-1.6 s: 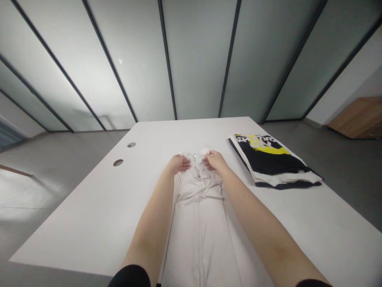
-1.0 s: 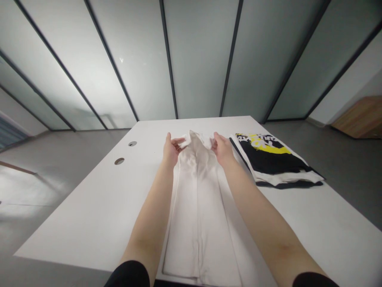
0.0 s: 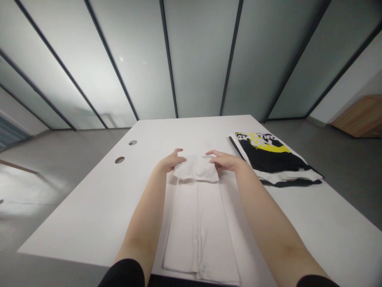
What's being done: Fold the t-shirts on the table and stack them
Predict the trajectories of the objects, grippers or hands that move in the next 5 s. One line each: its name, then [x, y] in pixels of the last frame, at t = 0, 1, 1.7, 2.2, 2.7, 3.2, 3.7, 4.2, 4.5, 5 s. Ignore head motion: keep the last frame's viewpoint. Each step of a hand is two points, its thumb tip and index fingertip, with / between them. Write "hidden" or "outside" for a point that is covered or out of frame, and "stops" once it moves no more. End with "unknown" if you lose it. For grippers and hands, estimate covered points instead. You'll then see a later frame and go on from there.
white t-shirt: [199, 211] [200, 189] [200, 192] [199, 183] [198, 186] [198, 180] [197, 181] [199, 183] [200, 186] [202, 191]
left hand: [188, 162]/[184, 152] [184, 153]/[178, 146] [186, 169]/[187, 163] [186, 160]/[182, 150] [186, 160]/[183, 149] [187, 160]/[178, 149] [182, 170]/[176, 161] [183, 179]/[178, 169] [188, 180]/[182, 171] [191, 196]/[192, 194]
right hand: [206, 165]/[205, 158] [209, 153]/[212, 143] [208, 170]/[204, 165] [206, 161]/[204, 151] [206, 163]/[201, 153] [204, 165]/[202, 157] [210, 174]/[207, 167] [214, 183]/[211, 176] [212, 183]/[210, 176] [214, 178]/[212, 176]

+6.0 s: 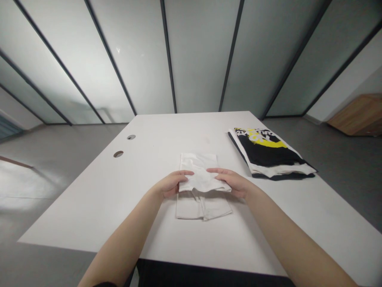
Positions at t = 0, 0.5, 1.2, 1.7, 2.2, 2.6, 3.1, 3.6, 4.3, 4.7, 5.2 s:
white t-shirt: [202, 185] [201, 186] [197, 167] [197, 166] [197, 166] [197, 166] [199, 178] [200, 194] [202, 204] stops
left hand: [191, 181]/[195, 175] [184, 169]/[189, 167] [187, 173]/[186, 168] [186, 174]/[185, 164] [185, 174]/[183, 162] [181, 176]/[182, 163] [195, 184]/[191, 189] [194, 188]/[192, 191] [180, 172]/[180, 174] [179, 165]/[177, 165] [184, 174]/[186, 169]
right hand: [212, 179]/[206, 172] [213, 174]/[207, 169] [212, 175]/[208, 166] [213, 174]/[209, 166] [215, 172]/[210, 165] [220, 174]/[211, 165] [206, 178]/[208, 187] [203, 185]/[201, 187] [213, 171]/[214, 171] [215, 166]/[213, 162] [211, 171]/[208, 165]

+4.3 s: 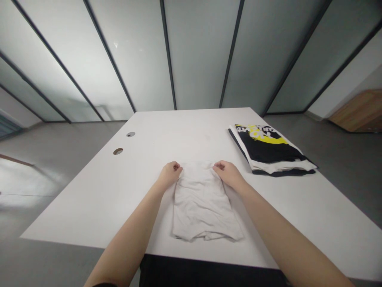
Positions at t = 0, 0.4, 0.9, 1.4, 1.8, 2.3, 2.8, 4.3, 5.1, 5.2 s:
white t-shirt: [202, 201] [202, 199] [202, 198] [201, 191] [201, 191] [201, 191] [202, 203] [203, 212] [203, 208] [203, 208]
left hand: [180, 169]/[180, 171] [179, 162]/[177, 161] [184, 171]/[186, 166] [187, 167]/[188, 160] [197, 177]/[198, 166] [182, 168]/[177, 156] [195, 178]/[195, 178] [183, 167]/[182, 167] stops
right hand: [213, 168]/[214, 168] [215, 162]/[213, 159] [211, 168]/[208, 162] [210, 168]/[212, 154] [201, 177]/[196, 167] [215, 167]/[212, 158] [202, 178]/[198, 178] [212, 167]/[212, 167] [216, 171]/[219, 171] [216, 171]/[218, 171]

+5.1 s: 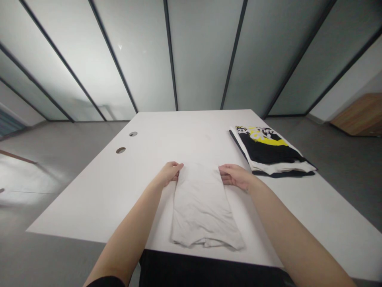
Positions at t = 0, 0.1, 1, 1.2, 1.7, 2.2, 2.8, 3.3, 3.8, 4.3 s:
white t-shirt: [203, 206] [203, 206] [203, 206] [202, 201] [203, 192] [201, 190] [201, 190] [200, 183] [200, 167] [201, 166]
left hand: [186, 165]/[180, 168] [186, 164]/[181, 168] [188, 165]/[182, 173] [186, 163]/[184, 168] [185, 170]/[186, 166] [196, 179]/[198, 168] [192, 173]/[193, 166] [188, 165]/[192, 162] [196, 179]/[195, 167] [206, 190]/[201, 171]
right hand: [216, 170]/[219, 170] [216, 170]/[218, 170] [213, 169]/[214, 171] [213, 172]/[211, 166] [218, 172]/[215, 165] [199, 179]/[196, 168] [203, 179]/[200, 169] [192, 207]/[194, 187] [202, 174]/[197, 166] [203, 180]/[201, 168]

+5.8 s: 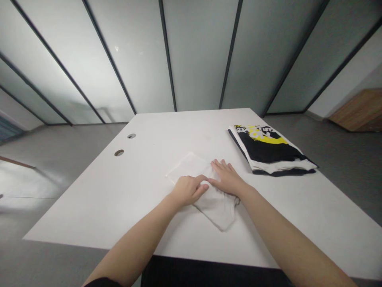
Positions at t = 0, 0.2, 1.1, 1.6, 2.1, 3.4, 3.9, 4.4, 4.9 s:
white t-shirt: [206, 191] [199, 203] [198, 201] [199, 198] [194, 191] [264, 138] [268, 141] [268, 142] [270, 144]
left hand: [208, 185]/[206, 182] [199, 178]/[200, 177] [186, 170]/[182, 162] [195, 179]/[197, 169] [186, 172]/[184, 163] stops
right hand: [208, 179]/[211, 163] [200, 194]/[198, 169] [216, 182]/[220, 182] [215, 177]/[218, 177] [205, 183]/[204, 179] [262, 143]/[261, 140] [268, 151]/[272, 151] [286, 147]/[291, 147] [296, 152]/[312, 143]

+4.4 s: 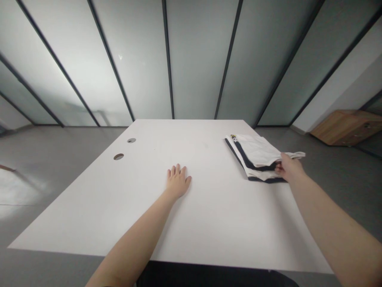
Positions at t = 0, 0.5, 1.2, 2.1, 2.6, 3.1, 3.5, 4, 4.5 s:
right hand: [279, 156]/[283, 155] [287, 160]/[300, 153] [260, 159]/[261, 162] [204, 181]/[204, 170] stops

